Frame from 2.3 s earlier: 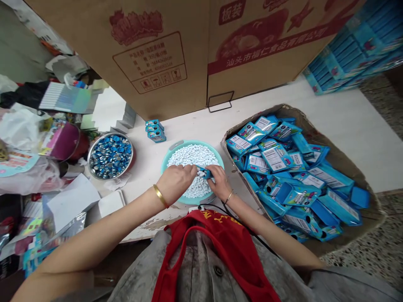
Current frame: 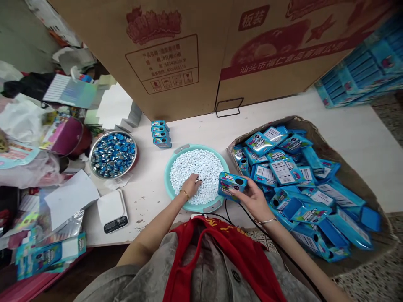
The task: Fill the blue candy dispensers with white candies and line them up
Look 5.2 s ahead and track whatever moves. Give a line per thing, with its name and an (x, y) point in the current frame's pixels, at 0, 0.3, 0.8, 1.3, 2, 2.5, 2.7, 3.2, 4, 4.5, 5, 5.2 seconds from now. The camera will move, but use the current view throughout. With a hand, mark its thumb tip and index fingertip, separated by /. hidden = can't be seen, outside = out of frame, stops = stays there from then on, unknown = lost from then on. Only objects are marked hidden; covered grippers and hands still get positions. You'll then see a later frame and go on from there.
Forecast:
metal scoop: (198, 180) (200, 178) (206, 180) (180, 164) (200, 178) (208, 178) (196, 170) (204, 179) (210, 177) (187, 169) (198, 179) (202, 179)
blue candy dispenser: (232, 186) (226, 178) (211, 181) (220, 175) (222, 173) (210, 178) (212, 176) (225, 170) (213, 179) (215, 173) (226, 169) (225, 171)
left hand: (200, 182)/(200, 178) (192, 183)/(192, 178) (193, 184)/(197, 180) (174, 169)/(176, 169) (191, 185)/(192, 179) (199, 182)/(200, 183) (184, 175)/(186, 174) (202, 186)/(206, 181) (198, 179)/(207, 172) (178, 175)/(180, 172) (197, 184)/(200, 180) (194, 185)/(195, 180)
right hand: (232, 189)/(235, 180) (228, 184)/(229, 175) (217, 187)/(212, 177) (225, 182)/(224, 173) (226, 180)/(224, 170) (216, 185)/(210, 175) (219, 184)/(214, 174) (227, 178)/(229, 169) (217, 185)/(212, 174) (221, 181)/(217, 171) (226, 176)/(229, 168) (227, 178)/(228, 169)

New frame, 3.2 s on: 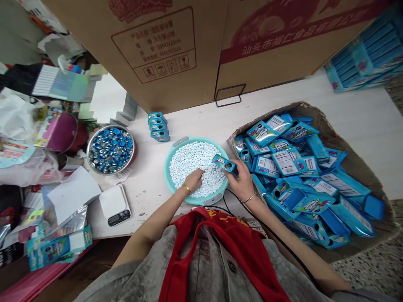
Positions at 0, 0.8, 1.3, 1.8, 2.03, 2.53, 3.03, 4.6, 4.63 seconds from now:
metal scoop: (203, 173) (208, 171) (185, 163) (197, 173) (201, 173) (206, 172) (209, 165) (185, 176) (184, 175)
blue candy dispenser: (224, 164) (211, 172) (213, 167) (225, 162) (224, 164) (207, 171) (203, 172) (160, 143) (160, 143)
left hand: (201, 179)/(205, 174) (196, 174)/(205, 167) (176, 169)/(178, 166) (196, 178)/(199, 174) (193, 179)/(194, 174) (196, 175)/(198, 174) (201, 177)/(203, 162) (185, 178)/(186, 175) (184, 179)/(185, 176)
right hand: (226, 171)/(228, 162) (216, 179)/(211, 168) (220, 175)/(216, 165) (226, 170)/(228, 161) (226, 171)/(227, 162) (215, 178)/(210, 169) (208, 177)/(208, 166) unknown

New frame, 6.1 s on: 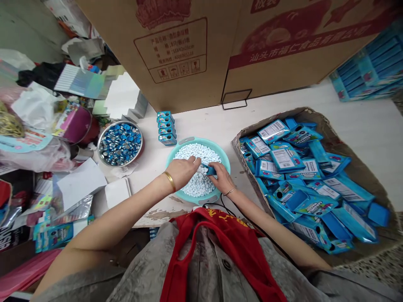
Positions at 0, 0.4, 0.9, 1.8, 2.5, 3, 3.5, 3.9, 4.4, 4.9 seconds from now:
metal scoop: (202, 167) (201, 175) (201, 174) (202, 173) (201, 172) (200, 171) (208, 169) (191, 164) (200, 170) (206, 169)
blue candy dispenser: (208, 169) (209, 175) (229, 171) (208, 173) (221, 162) (218, 164) (209, 169) (217, 163) (222, 162) (209, 169)
left hand: (191, 168)/(197, 164) (191, 177)/(192, 176) (193, 178)/(195, 176) (191, 176)/(194, 172) (194, 171)/(196, 170) (193, 174)/(194, 170) (197, 170)/(197, 172) (185, 167)/(188, 167) (193, 173)/(195, 169) (195, 171)/(196, 172)
right hand: (210, 174)/(207, 166) (211, 179)/(210, 171) (227, 175)/(234, 168) (212, 178)/(210, 170) (221, 169)/(227, 162) (220, 170)/(222, 163) (214, 175)/(212, 167) (218, 169)/(221, 162) (221, 168)/(226, 161) (213, 176)/(209, 167)

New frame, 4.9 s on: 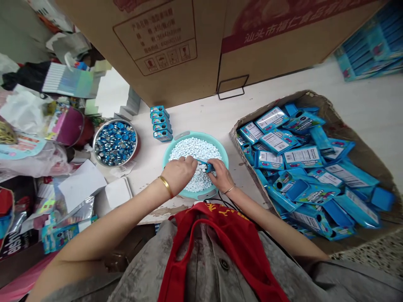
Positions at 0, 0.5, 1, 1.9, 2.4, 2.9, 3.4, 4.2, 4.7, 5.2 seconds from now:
metal scoop: (200, 165) (199, 155) (155, 138) (171, 166) (193, 165) (192, 165) (201, 165) (195, 162) (195, 164) (190, 157)
blue candy dispenser: (205, 165) (202, 163) (163, 138) hidden hidden hidden hidden hidden hidden hidden
blue candy dispenser: (276, 141) (276, 141) (272, 135) (227, 169) (224, 164) (216, 162) (206, 165) (218, 156) (206, 160) (208, 161)
left hand: (189, 168)/(191, 169) (194, 170)/(195, 157) (158, 146)/(155, 140) (164, 169)/(166, 166) (192, 172)/(196, 168) (184, 172)/(185, 166) (191, 168)/(191, 169) (193, 169)/(198, 164) (184, 168)/(187, 166) (178, 162)/(181, 161)
right hand: (209, 171)/(205, 163) (207, 171)/(205, 160) (254, 136)/(273, 128) (228, 160)/(226, 158) (225, 163)/(229, 158) (216, 167)/(217, 159) (211, 171)/(207, 162) (218, 162)/(222, 153) (211, 167)/(207, 158) (213, 167)/(210, 158)

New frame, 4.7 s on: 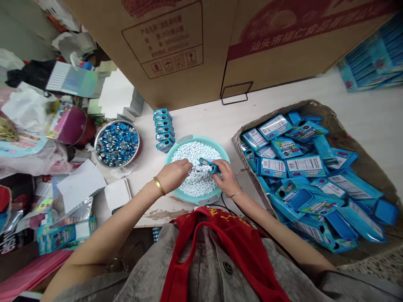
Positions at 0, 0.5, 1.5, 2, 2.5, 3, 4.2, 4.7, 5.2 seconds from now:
metal scoop: (199, 169) (193, 162) (200, 169) (189, 160) (203, 168) (200, 168) (144, 152) (162, 143) (202, 169)
blue candy dispenser: (209, 165) (212, 166) (210, 165) (213, 165) (224, 157) (211, 164) (156, 151) (165, 145) (169, 146)
teal basin of white candies: (197, 169) (197, 169) (197, 169) (197, 169) (197, 169) (197, 169) (199, 172) (214, 160) (226, 156)
cardboard tray of blue dispensers: (316, 178) (316, 178) (316, 178) (316, 178) (316, 178) (316, 178) (316, 178) (310, 169) (339, 174)
left hand: (188, 173)/(190, 171) (182, 166)/(184, 165) (189, 173)/(192, 170) (177, 164)/(180, 164) (200, 175)/(204, 170) (189, 173)/(191, 170) (148, 159)/(144, 155) (163, 151)/(159, 143) (204, 177)/(199, 173)
right hand: (215, 173)/(211, 163) (216, 172)/(214, 163) (216, 172)/(213, 163) (216, 172)/(215, 163) (224, 164)/(228, 157) (216, 171)/(213, 162) (219, 151)/(221, 150) (239, 142)/(242, 138) (309, 179)/(337, 161)

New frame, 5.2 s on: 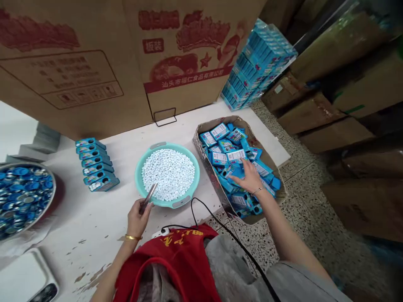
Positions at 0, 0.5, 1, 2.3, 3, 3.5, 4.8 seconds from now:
metal scoop: (149, 197) (174, 195) (165, 201) (169, 173) (181, 172) (168, 175) (159, 181)
blue candy dispenser: hidden hidden (246, 171) (190, 168) (182, 174) (194, 162) (189, 163)
left hand: (152, 204)/(147, 202) (174, 202)/(171, 201) (161, 206)/(161, 206) (166, 178)/(164, 175) (170, 175)/(172, 178) (166, 180)/(168, 179) (155, 184)/(156, 182)
right hand: (228, 175)/(236, 159) (231, 175)/(227, 168) (250, 167)/(241, 158) (193, 173)/(192, 165) (189, 178)/(183, 171) (197, 167)/(195, 160) (195, 168)/(191, 161)

